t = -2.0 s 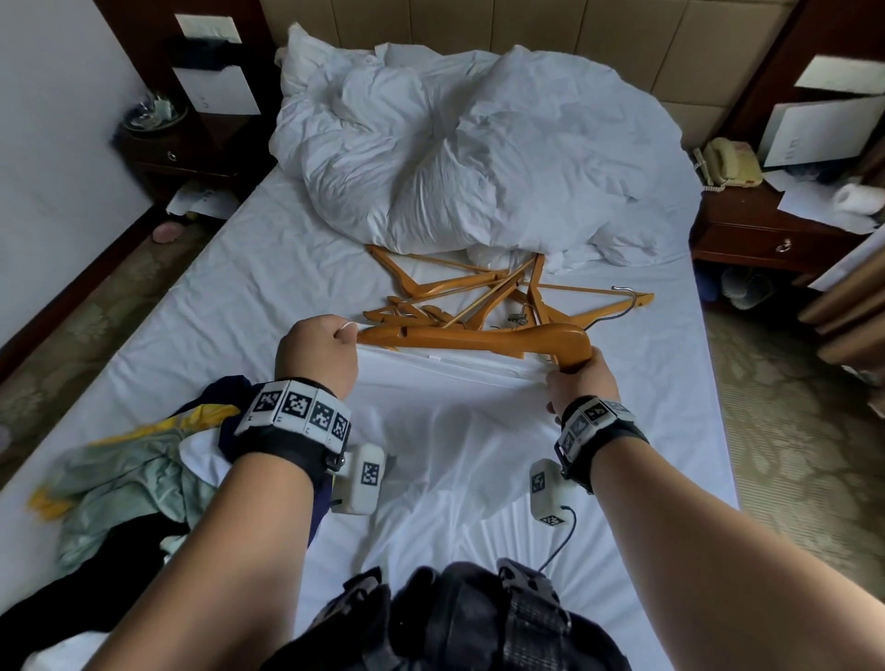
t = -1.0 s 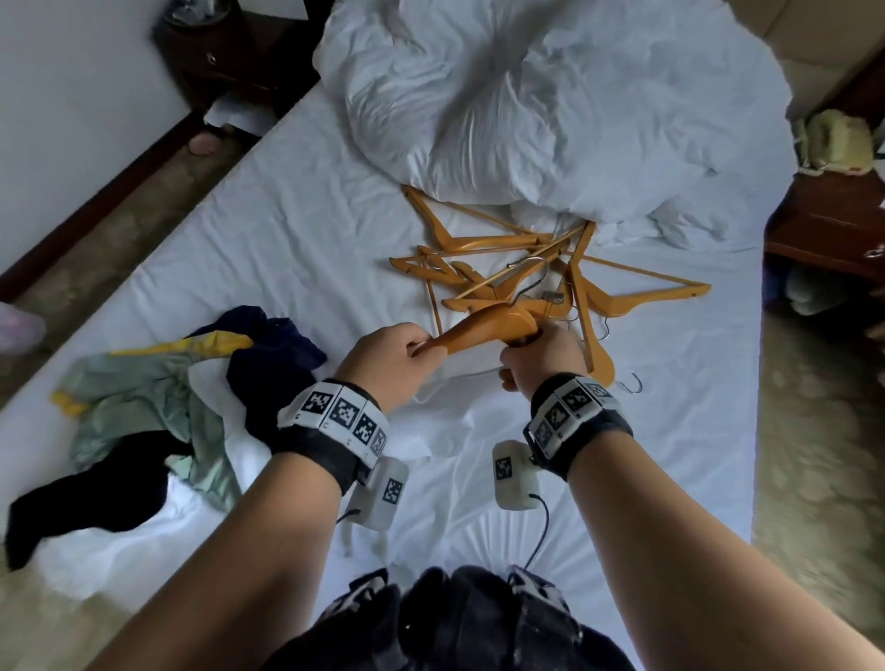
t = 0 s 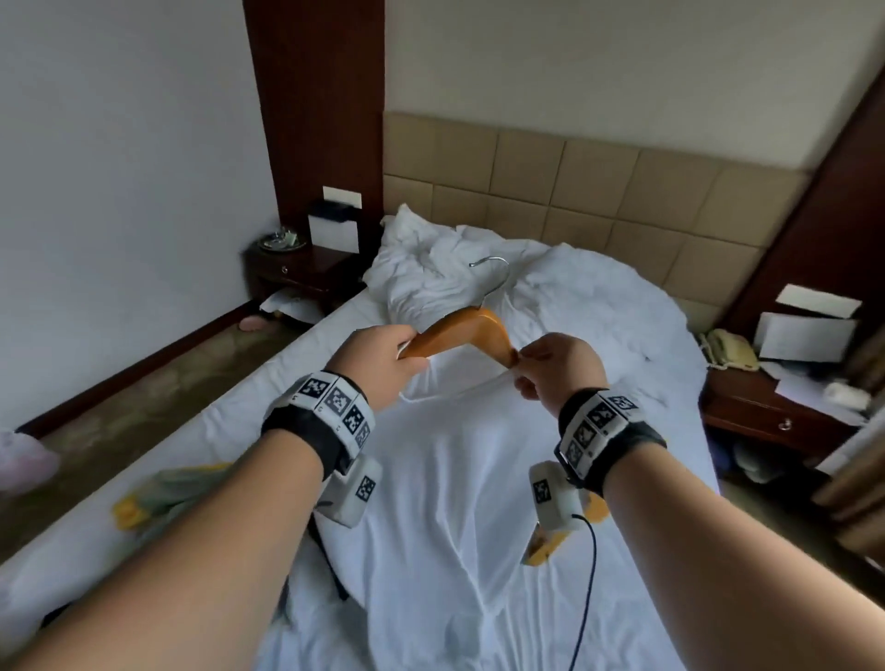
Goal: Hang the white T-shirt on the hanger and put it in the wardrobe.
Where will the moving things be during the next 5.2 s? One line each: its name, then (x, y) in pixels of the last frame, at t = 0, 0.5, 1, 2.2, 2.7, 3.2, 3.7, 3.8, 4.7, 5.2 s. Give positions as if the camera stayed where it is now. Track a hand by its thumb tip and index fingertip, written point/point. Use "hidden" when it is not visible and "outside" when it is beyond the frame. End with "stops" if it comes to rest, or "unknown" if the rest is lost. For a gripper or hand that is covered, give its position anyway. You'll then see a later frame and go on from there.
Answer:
wooden hanger: (470, 327) (510, 155) (724, 154) outside outside outside outside outside hidden hidden
white T-shirt: (449, 498) (469, 440) (607, 473) (726, 446) (601, 418) (447, 481) (76, 605) outside hidden hidden
left hand: (420, 358)/(411, 365) (449, 216)/(437, 210) (628, 206)/(605, 193) (733, 88)/(675, 87) outside/(489, 18) (267, 67)/(208, 108) outside unknown
right hand: (518, 368)/(515, 364) (644, 195)/(638, 199) (733, 220)/(751, 224) (839, 60)/(860, 53) (779, 7)/(808, 82) (575, 138)/(567, 150) (75, 87)/(166, 71) outside/(6, 58) unknown

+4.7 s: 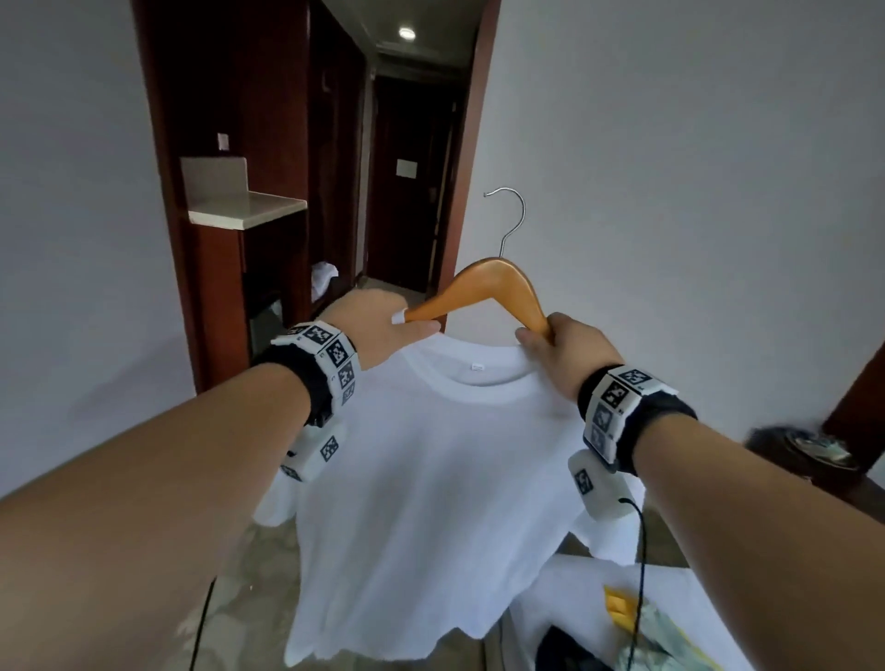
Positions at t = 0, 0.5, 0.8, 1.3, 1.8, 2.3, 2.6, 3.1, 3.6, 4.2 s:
wooden hanger: (494, 278) (451, 244) (433, 231) (399, 214) (374, 207) (365, 196) (351, 198) (345, 179) (352, 185) (357, 177)
white T-shirt: (436, 491) (431, 384) (422, 345) (390, 312) (362, 285) (361, 258) (354, 252) (342, 229) (345, 227) (354, 214)
left hand: (434, 321)/(391, 336) (404, 273)/(373, 291) (394, 255)/(365, 274) (368, 236)/(345, 253) (347, 222)/(328, 237) (343, 208)/(330, 218) (333, 211)/(323, 217) (331, 194)/(322, 198) (338, 196)/(330, 201) (345, 185)/(340, 188)
right hand: (523, 328)/(545, 349) (470, 275)/(482, 288) (449, 260)/(460, 271) (415, 237)/(424, 246) (387, 225)/(396, 232) (376, 211)/(382, 215) (363, 212)/(366, 213) (355, 190)/(362, 194) (361, 196)/(366, 199) (366, 188)/(371, 191)

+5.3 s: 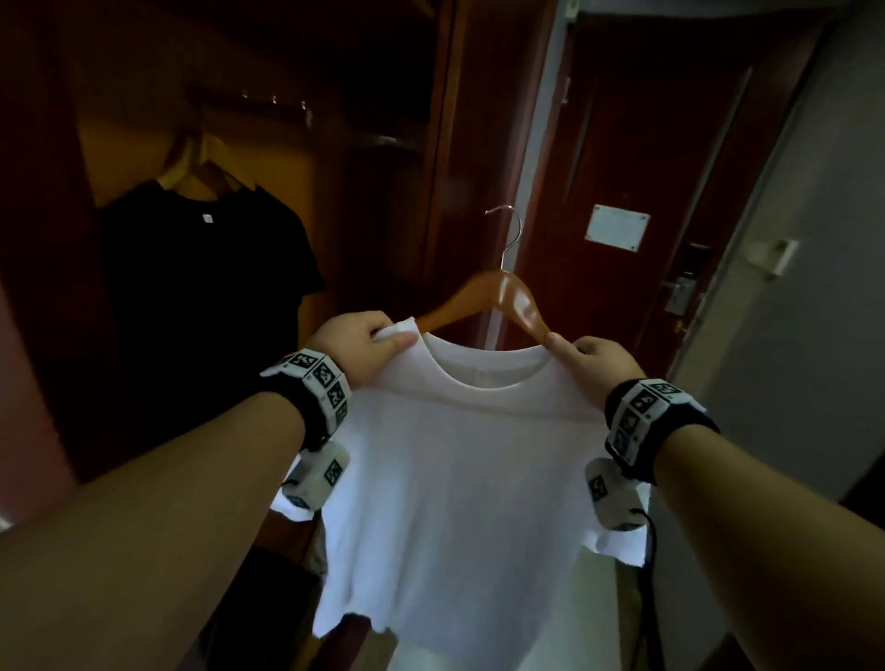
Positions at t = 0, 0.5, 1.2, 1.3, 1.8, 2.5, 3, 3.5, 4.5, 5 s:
wooden hanger: (498, 291) (409, 230) (346, 176) (331, 172) (267, 146) (233, 144) (224, 147) (211, 150) stops
white T-shirt: (456, 491) (396, 416) (349, 335) (333, 334) (259, 310) (230, 315) (221, 322) (209, 326) (221, 328) (219, 334)
left hand: (411, 334)/(395, 346) (352, 272)/(337, 287) (301, 207)/(279, 226) (287, 202)/(266, 221) (236, 173)/(220, 195) (202, 182)/(194, 201) (191, 184)/(191, 199) (183, 183)/(169, 194) (172, 200)/(134, 198) (168, 198)/(129, 194)
right hand: (548, 333)/(560, 368) (457, 259)/(475, 286) (386, 200)/(404, 228) (371, 197)/(387, 225) (308, 171)/(317, 196) (274, 169)/(287, 189) (263, 175)/(276, 198) (255, 187)/(258, 191) stops

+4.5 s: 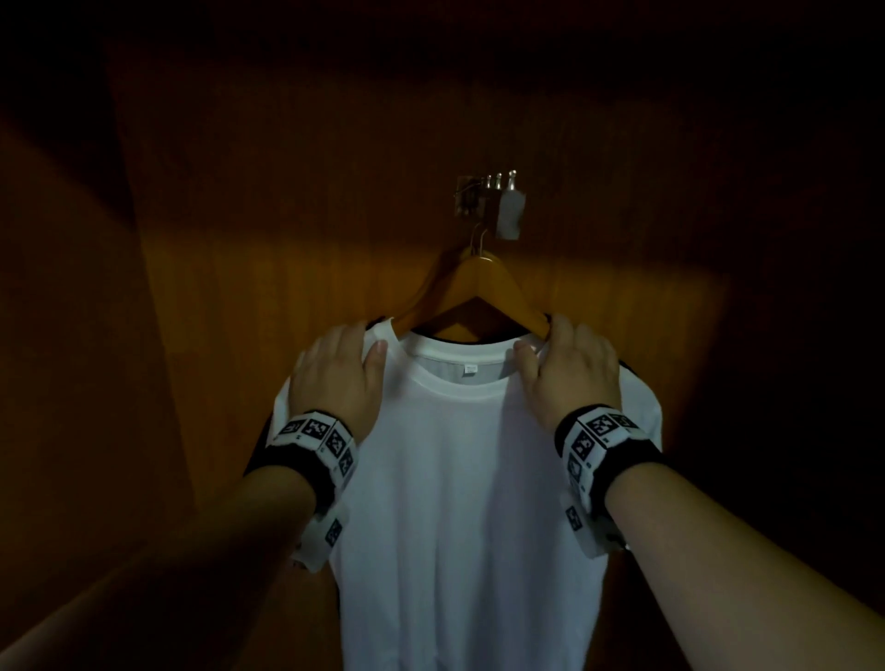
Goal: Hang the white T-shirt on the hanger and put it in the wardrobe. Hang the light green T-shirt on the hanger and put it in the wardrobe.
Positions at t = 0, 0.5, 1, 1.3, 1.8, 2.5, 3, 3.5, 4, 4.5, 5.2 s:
white T-shirt: (463, 498) (456, 505) (471, 512) (500, 525) (455, 517) (455, 517) (455, 517) hidden hidden hidden hidden
left hand: (377, 342)/(362, 330) (378, 339)/(360, 325) (388, 352)/(366, 328) (387, 348)/(373, 324) (230, 353)/(199, 297) unknown
right hand: (523, 344)/(553, 326) (531, 341)/(554, 333) (533, 338)/(558, 340) (536, 333)/(570, 303) (542, 318)/(550, 297) unknown

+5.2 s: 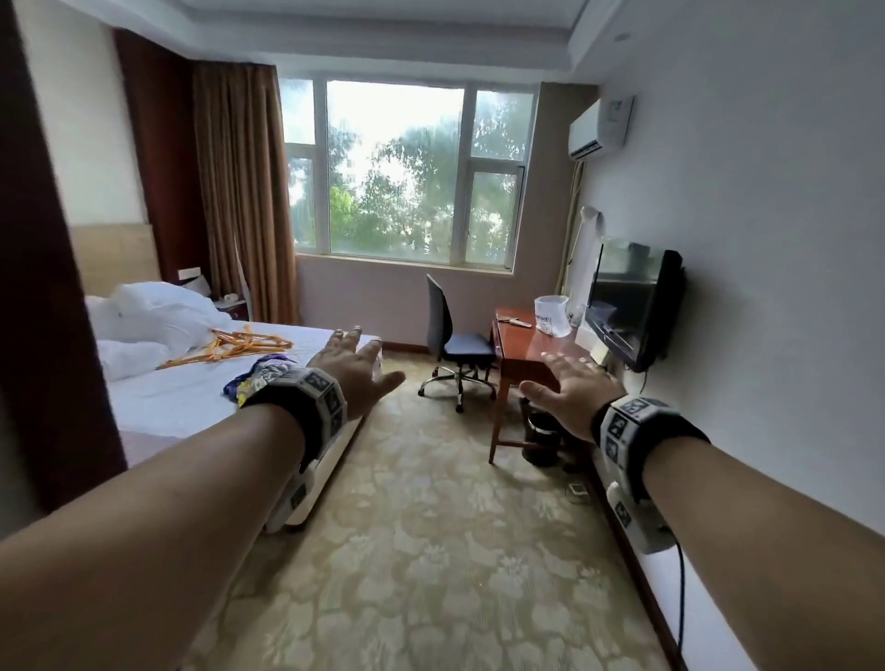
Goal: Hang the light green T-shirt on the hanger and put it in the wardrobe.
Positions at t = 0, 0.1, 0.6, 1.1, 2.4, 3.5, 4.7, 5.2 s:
left hand: (401, 370)/(374, 332) (406, 365)/(381, 332) (405, 300)/(380, 280) (354, 307)/(334, 293) (309, 269)/(292, 264) (282, 261)/(267, 259) (271, 300)/(258, 303) (274, 346)/(267, 352)
right hand: (522, 380)/(546, 351) (519, 372)/(540, 347) (501, 302)/(512, 288) (438, 302)/(446, 289) (353, 272)/(357, 267) (320, 260)/(322, 259) (302, 290)/(304, 291) (289, 329)/(285, 333)

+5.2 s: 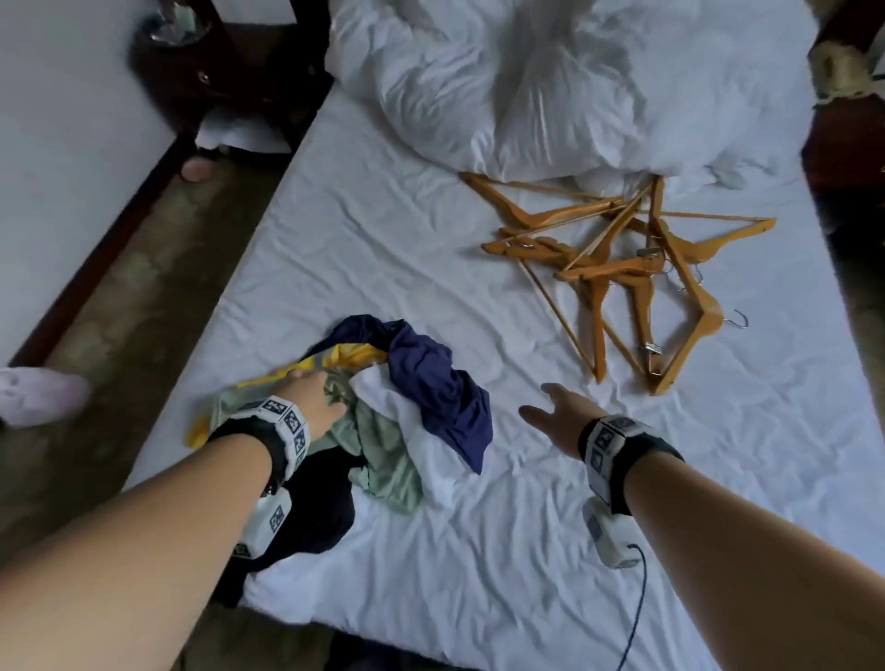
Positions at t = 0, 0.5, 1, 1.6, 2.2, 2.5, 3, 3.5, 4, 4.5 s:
light green T-shirt: (353, 429) (353, 429) (353, 429) (353, 429) (324, 419) (331, 423) (311, 424) (305, 420) (349, 363) (561, 310)
left hand: (342, 401)/(329, 386) (311, 489)/(291, 430) (294, 463)/(284, 449) (294, 463)/(285, 450) (301, 473)/(289, 430) (322, 459)/(307, 416) (392, 510)/(400, 472) (373, 432)/(366, 445) (336, 323)/(342, 340) (501, 388)/(557, 339)
right hand: (521, 405)/(547, 383) (426, 458)/(444, 450) (376, 466)/(404, 497) (377, 516)/(403, 509) (401, 516)/(413, 519) (385, 519)/(411, 516) (410, 492)/(401, 494) (414, 458)/(404, 468) (408, 391)/(419, 362) (656, 312)/(629, 327)

